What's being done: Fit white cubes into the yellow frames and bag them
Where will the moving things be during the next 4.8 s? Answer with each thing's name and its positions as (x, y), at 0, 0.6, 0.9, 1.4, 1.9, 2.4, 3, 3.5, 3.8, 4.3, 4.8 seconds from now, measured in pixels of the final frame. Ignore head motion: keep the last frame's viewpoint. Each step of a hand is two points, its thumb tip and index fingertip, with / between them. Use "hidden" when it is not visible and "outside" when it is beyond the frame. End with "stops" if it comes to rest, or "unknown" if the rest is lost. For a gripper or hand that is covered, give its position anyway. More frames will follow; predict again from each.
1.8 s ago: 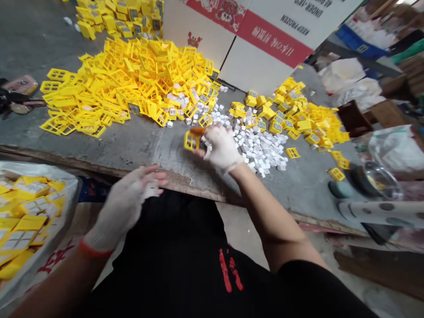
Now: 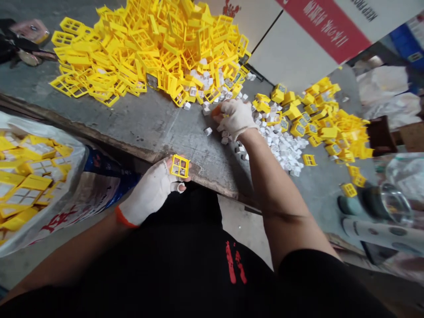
yellow four-slot frame: (180, 166) (201, 173) (192, 182) (199, 194) (190, 179) (193, 174) (190, 178) (195, 176) (195, 182) (184, 172) (190, 177)
small white cube: hidden (215, 159) (193, 178) (191, 176) (189, 174) (190, 171) (188, 174) (186, 172) (184, 170) (182, 167) hidden
small white cube: hidden hidden hidden hidden hidden (221, 152) hidden hidden hidden (189, 168) hidden
left hand: (174, 157)/(180, 161) (189, 167)/(196, 170) (190, 177)/(194, 174) (199, 189)/(204, 185) (191, 172)/(194, 173) (188, 169)/(193, 167) (187, 172)/(190, 171) (185, 174)/(187, 171) (186, 182)/(188, 176) (182, 168)/(182, 165) (182, 166)/(193, 172)
right hand: (218, 119)/(213, 118) (208, 159)/(212, 155) (192, 184)/(194, 177) (197, 196)/(194, 191) (225, 136)/(228, 128) (215, 155)/(215, 148) (197, 194)/(192, 184) unknown

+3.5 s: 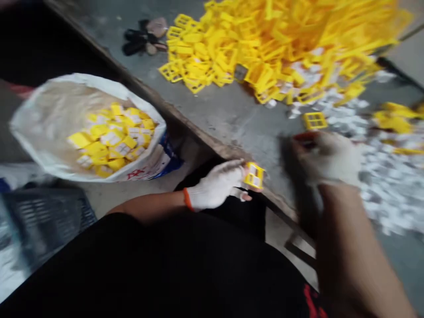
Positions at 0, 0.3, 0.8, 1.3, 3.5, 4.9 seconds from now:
yellow four-slot frame: (254, 176) (258, 181) (253, 167) (251, 176) (262, 163) (264, 220)
yellow plastic back cover: hidden hidden hidden hidden (405, 108) (270, 219)
small white cube: hidden (261, 176) (256, 173) (249, 181) hidden hidden
left hand: (251, 169)/(249, 167) (254, 178)/(252, 173) (254, 162)/(248, 159) (243, 161)/(255, 170) (265, 161)/(260, 159) (276, 246)/(279, 218)

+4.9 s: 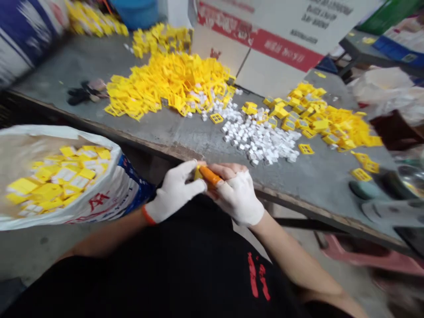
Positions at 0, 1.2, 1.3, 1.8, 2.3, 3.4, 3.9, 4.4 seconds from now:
yellow four-slot frame: (199, 171) hidden hidden (132, 147) hidden hidden hidden hidden
yellow four-slot frame: (217, 117) (217, 117) (217, 117) (217, 117) (219, 113) (179, 143) (190, 137) (182, 131)
yellow plastic back cover: (201, 170) hidden hidden (134, 146) hidden hidden hidden hidden
small white cube: hidden hidden hidden hidden hidden hidden (197, 149) (186, 140)
left hand: (211, 184)/(209, 170) (249, 166)/(244, 156) unknown

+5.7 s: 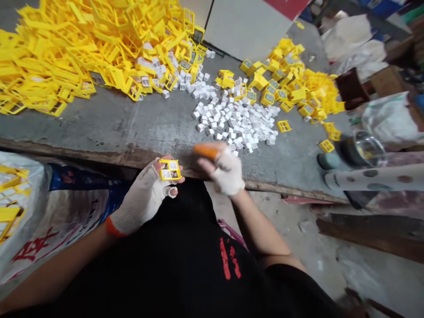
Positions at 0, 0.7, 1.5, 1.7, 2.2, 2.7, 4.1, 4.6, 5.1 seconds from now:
yellow four-slot frame: (170, 170) (161, 173) (175, 176) (174, 173) (173, 178) (179, 178) hidden (157, 165) (134, 180)
small white cube: (166, 174) (160, 177) (171, 180) (172, 178) (170, 179) (171, 180) hidden (157, 170) (143, 178)
small white cube: hidden hidden hidden hidden (180, 167) (181, 176) hidden (163, 162) (150, 169)
left hand: (165, 161)/(168, 158) (158, 160)/(165, 160) (174, 166)/(173, 164) (171, 161)/(172, 160) (169, 163)/(178, 168) (174, 169)/(181, 172) unknown
right hand: (194, 160)/(186, 151) (197, 131)/(191, 126) (184, 182)/(174, 181) (191, 171)/(180, 168) (183, 166)/(176, 160) (217, 139)/(214, 136) (245, 66)/(248, 69) (180, 131)/(179, 130) (179, 146)/(169, 128)

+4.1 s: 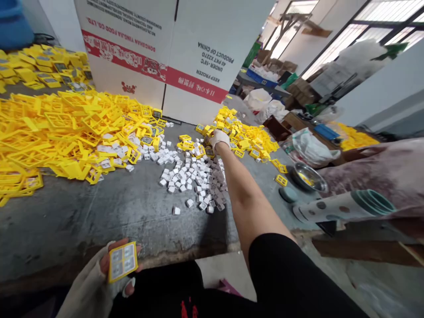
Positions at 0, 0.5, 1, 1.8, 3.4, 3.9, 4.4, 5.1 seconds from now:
yellow four-slot frame: hidden (125, 274) (103, 298) (128, 306) hidden hidden hidden hidden
yellow plastic back cover: hidden hidden (149, 210) (128, 299) hidden hidden hidden hidden
small white cube: hidden (121, 282) (98, 309) hidden hidden hidden hidden hidden
small white cube: hidden (129, 264) (109, 287) hidden hidden hidden hidden hidden
right hand: (202, 134)/(205, 134) (151, 206)/(151, 203) (152, 223)/(140, 204) outside/(118, 289) unknown

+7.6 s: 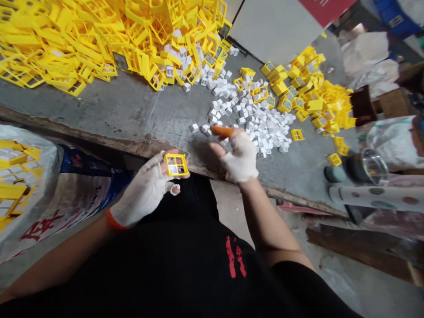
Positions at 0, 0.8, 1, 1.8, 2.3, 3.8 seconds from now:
yellow four-slot frame: (176, 164) (183, 163) (183, 164) (188, 176) (181, 183) (175, 166)
small white cube: (173, 169) (180, 167) (180, 168) (184, 181) (177, 184) (172, 170)
small white cube: hidden (204, 158) (204, 159) (192, 180) hidden (179, 171)
small white cube: hidden (191, 148) (191, 148) (191, 148) (191, 148) (179, 161)
left hand: (174, 162)/(175, 155) (182, 160)/(183, 154) (183, 161)/(182, 155) (186, 174)/(188, 164) (185, 176)/(188, 175) (174, 163)/(171, 160)
right hand: (199, 148)/(199, 140) (208, 160)/(200, 157) (216, 157)/(212, 152) (199, 185)/(189, 183) (198, 194)/(182, 195) (199, 139)/(191, 131)

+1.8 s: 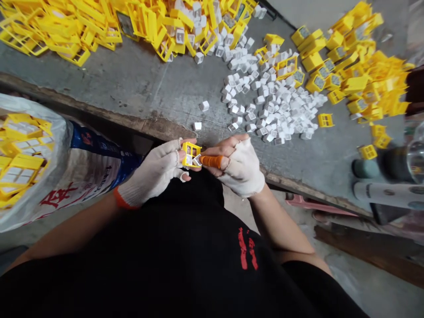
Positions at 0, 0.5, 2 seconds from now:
yellow four-slot frame: (192, 155) (184, 162) (179, 143)
small white cube: (188, 160) (180, 163) (175, 148)
small white cube: (197, 160) hidden (183, 148)
small white cube: (197, 126) (197, 126) (184, 140)
left hand: (190, 152)/(194, 143) (189, 154)/(193, 155) (178, 139)/(175, 138)
right hand: (204, 166)/(193, 164) (203, 174)/(185, 174) (207, 117)/(200, 108)

